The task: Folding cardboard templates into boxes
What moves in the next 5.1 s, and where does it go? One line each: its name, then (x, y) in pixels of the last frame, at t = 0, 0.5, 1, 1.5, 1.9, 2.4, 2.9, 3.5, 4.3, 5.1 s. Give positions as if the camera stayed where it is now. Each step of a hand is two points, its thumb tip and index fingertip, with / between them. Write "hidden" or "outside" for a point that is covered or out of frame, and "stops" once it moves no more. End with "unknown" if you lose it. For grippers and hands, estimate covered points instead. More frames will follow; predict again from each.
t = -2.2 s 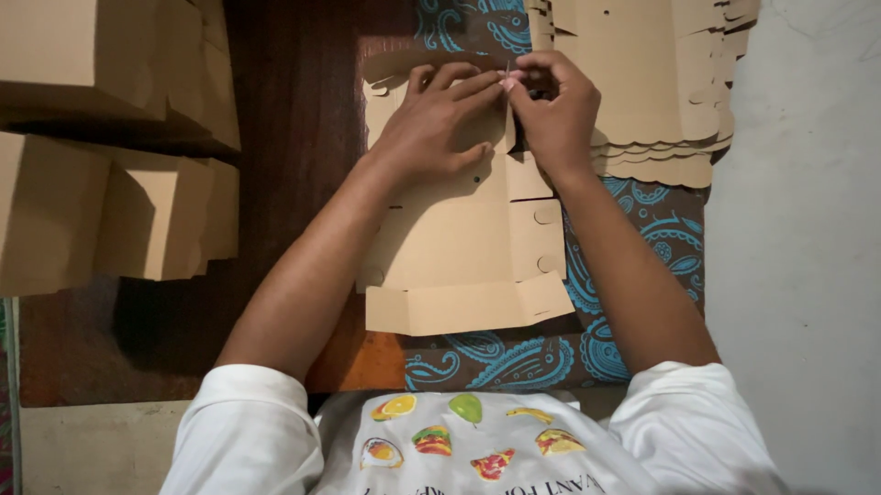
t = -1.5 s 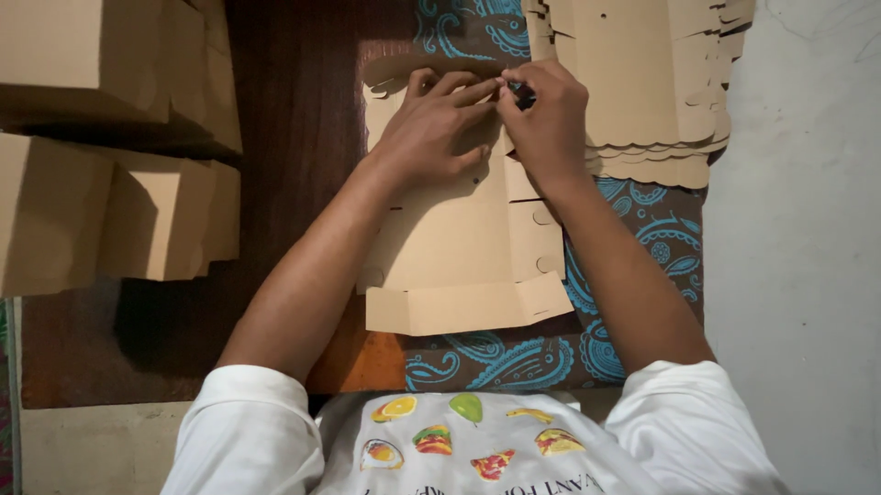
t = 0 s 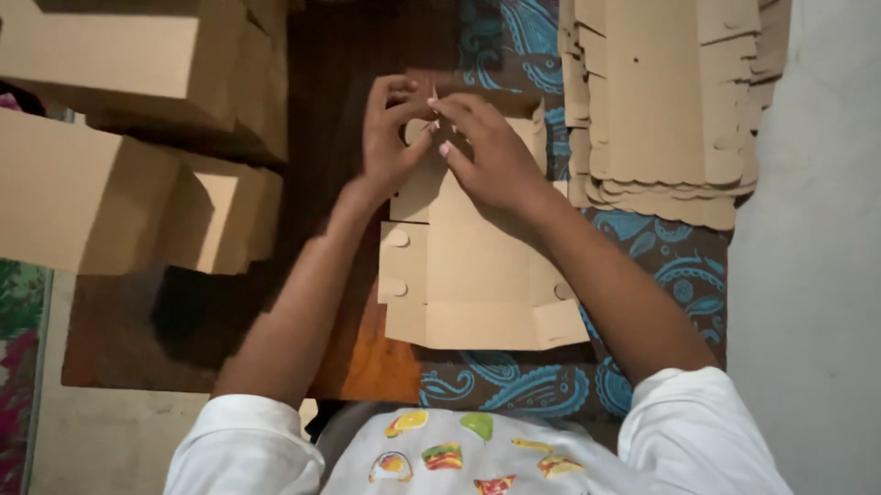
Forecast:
left hand: (437, 118)/(439, 110) (422, 104)/(426, 97) (427, 102)/(429, 92) (427, 103)/(424, 96) (430, 105)/(429, 99) (433, 108)/(430, 99) (426, 104)/(419, 98) (430, 103)/(420, 96) (429, 106)/(421, 101) (429, 106)/(437, 100)

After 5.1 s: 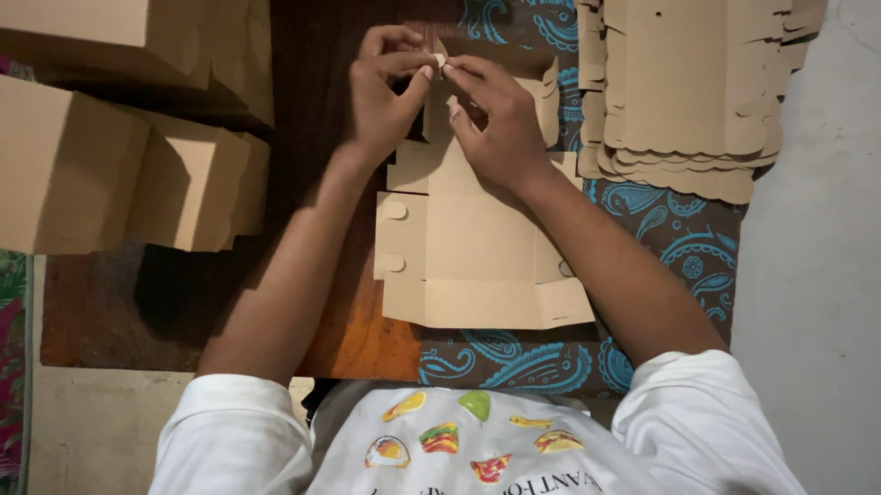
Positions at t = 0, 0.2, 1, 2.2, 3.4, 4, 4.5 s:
left hand: (430, 65)/(439, 58) (430, 62)/(436, 54) (433, 61)/(443, 54) (441, 56)/(438, 35) (436, 65)/(434, 61) (435, 62)/(430, 56) (439, 62)/(438, 55)
right hand: (455, 104)/(444, 65) (454, 109)/(442, 69) (456, 117)/(442, 67) (460, 97)/(450, 65) (460, 68)/(463, 55) (447, 73)/(445, 62) (446, 76)/(445, 67)

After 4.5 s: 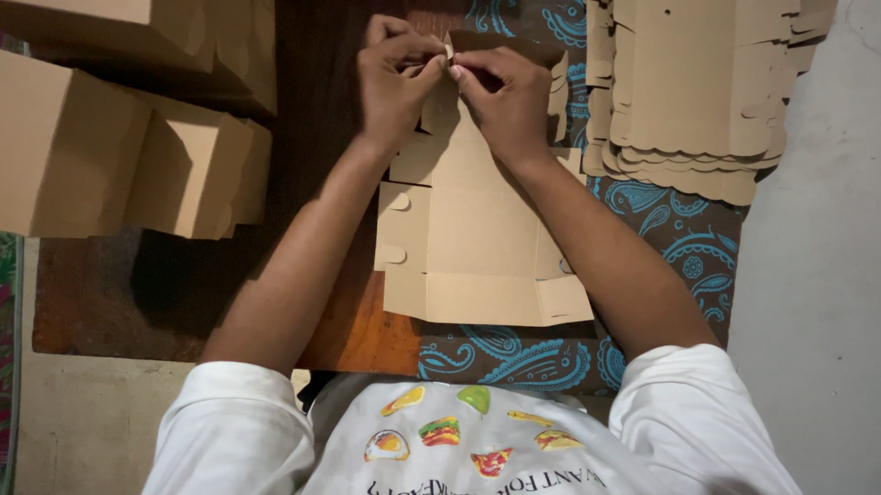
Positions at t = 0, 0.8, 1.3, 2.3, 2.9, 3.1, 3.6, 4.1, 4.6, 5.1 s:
brown cardboard box template: (483, 177) (482, 177) (483, 177) (483, 175) (484, 176) (483, 172) (495, 143) (498, 125) stops
left hand: (446, 53)/(446, 46) (438, 45)/(437, 46) (446, 48)/(443, 50) (442, 56)/(446, 44) (447, 70)/(438, 40) (426, 63)/(431, 51) (433, 30)/(435, 22) (527, 159)/(504, 164) (479, 183)/(516, 163) (486, 211)/(507, 172)
right hand: (453, 67)/(453, 58) (456, 65)/(454, 43) (452, 63)/(453, 41) (452, 69)/(443, 57) (454, 97)/(447, 52) (525, 57)/(520, 33) (580, 63)/(575, 35) (561, 45)/outside (580, 79)/(570, 61) (568, 121)/(576, 111)

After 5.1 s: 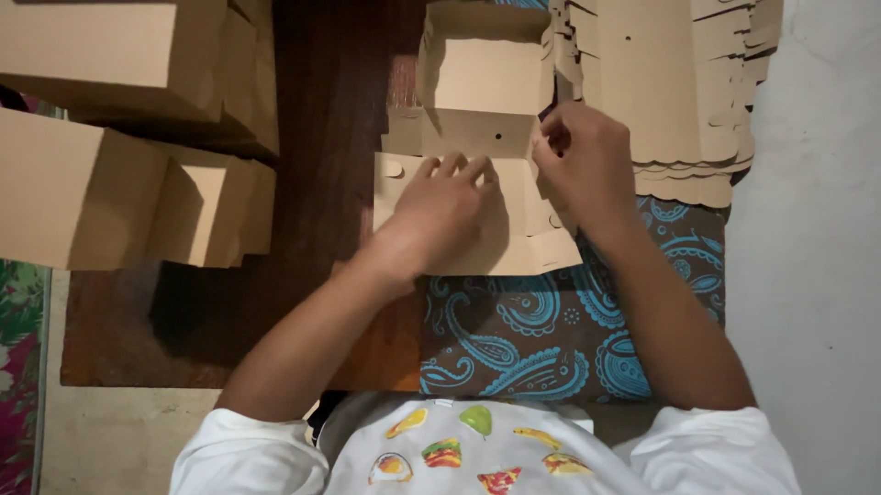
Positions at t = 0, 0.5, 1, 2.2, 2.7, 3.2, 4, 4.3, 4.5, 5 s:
brown cardboard box template: (476, 144) (473, 136) (476, 133) (473, 139) (470, 138) (476, 122) (474, 123) (472, 129) stops
left hand: (473, 230)/(490, 192) (484, 206)/(493, 170) (520, 212)/(533, 146) (508, 206)/(533, 141) (508, 203)/(533, 140) (507, 201)/(529, 151) (517, 196)/(520, 141) (515, 211)/(527, 131) (517, 212)/(532, 137) (514, 210)/(536, 143)
right hand: (540, 142)/(545, 133) (543, 141)/(551, 138) (539, 161)/(541, 150) (550, 59)/(538, 8) (523, 37)/(529, 79) (616, 81)/(612, 57) (545, 103)/(547, 117) (532, 144)/(537, 140) (539, 146)/(547, 149) (592, 125)/(585, 94)

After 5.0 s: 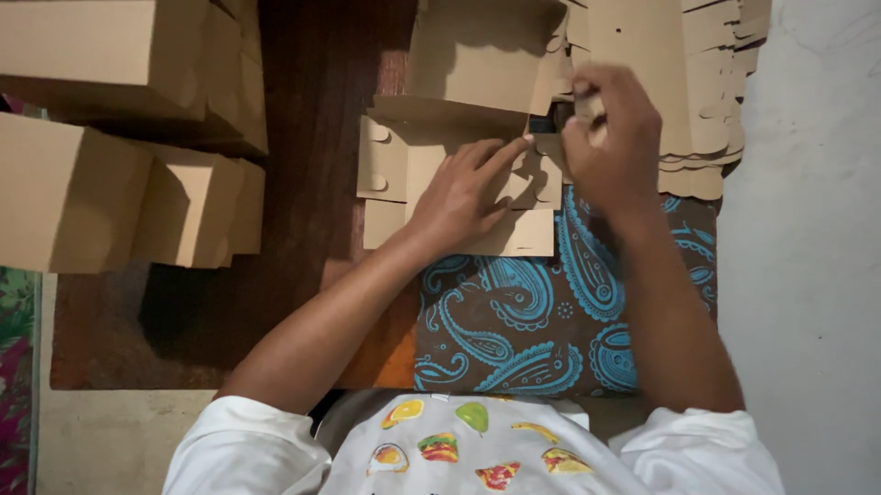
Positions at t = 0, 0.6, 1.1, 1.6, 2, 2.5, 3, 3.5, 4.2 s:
right hand: (582, 118)/(575, 87) (568, 88)/(555, 33) (547, 154)/(561, 123) (539, 135)/(544, 109) (531, 124)/(546, 103) (528, 126)/(539, 110) (540, 132)/(547, 117) (537, 134)/(548, 121) (532, 131)/(532, 121)

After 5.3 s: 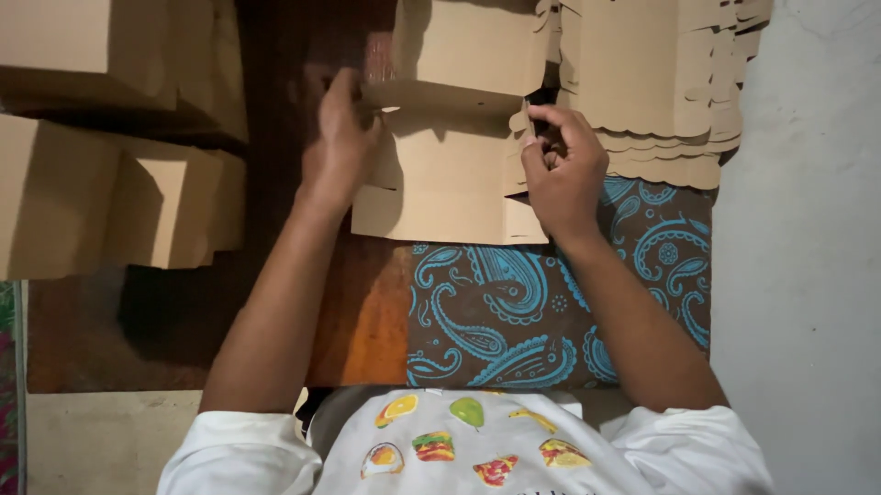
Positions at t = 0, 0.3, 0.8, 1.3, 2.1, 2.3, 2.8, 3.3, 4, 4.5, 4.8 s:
left hand: (375, 116)/(372, 93) (384, 124)/(371, 116) (402, 136)/(402, 120) (371, 116)/(354, 96) (396, 106)/(381, 89) (393, 107)/(381, 86) (396, 107)/(383, 92) (402, 108)/(388, 90) (393, 95)/(396, 97) (402, 102)/(404, 99) (398, 94)/(405, 104)
right hand: (535, 138)/(528, 114) (535, 138)/(527, 113) (422, 145)/(410, 99) (421, 143)/(405, 102) (403, 125)/(406, 102) (405, 123)/(406, 107) (407, 124)/(413, 112) (413, 126)/(425, 102) (420, 113)/(419, 90) (408, 120)/(412, 96) (409, 118)/(413, 93)

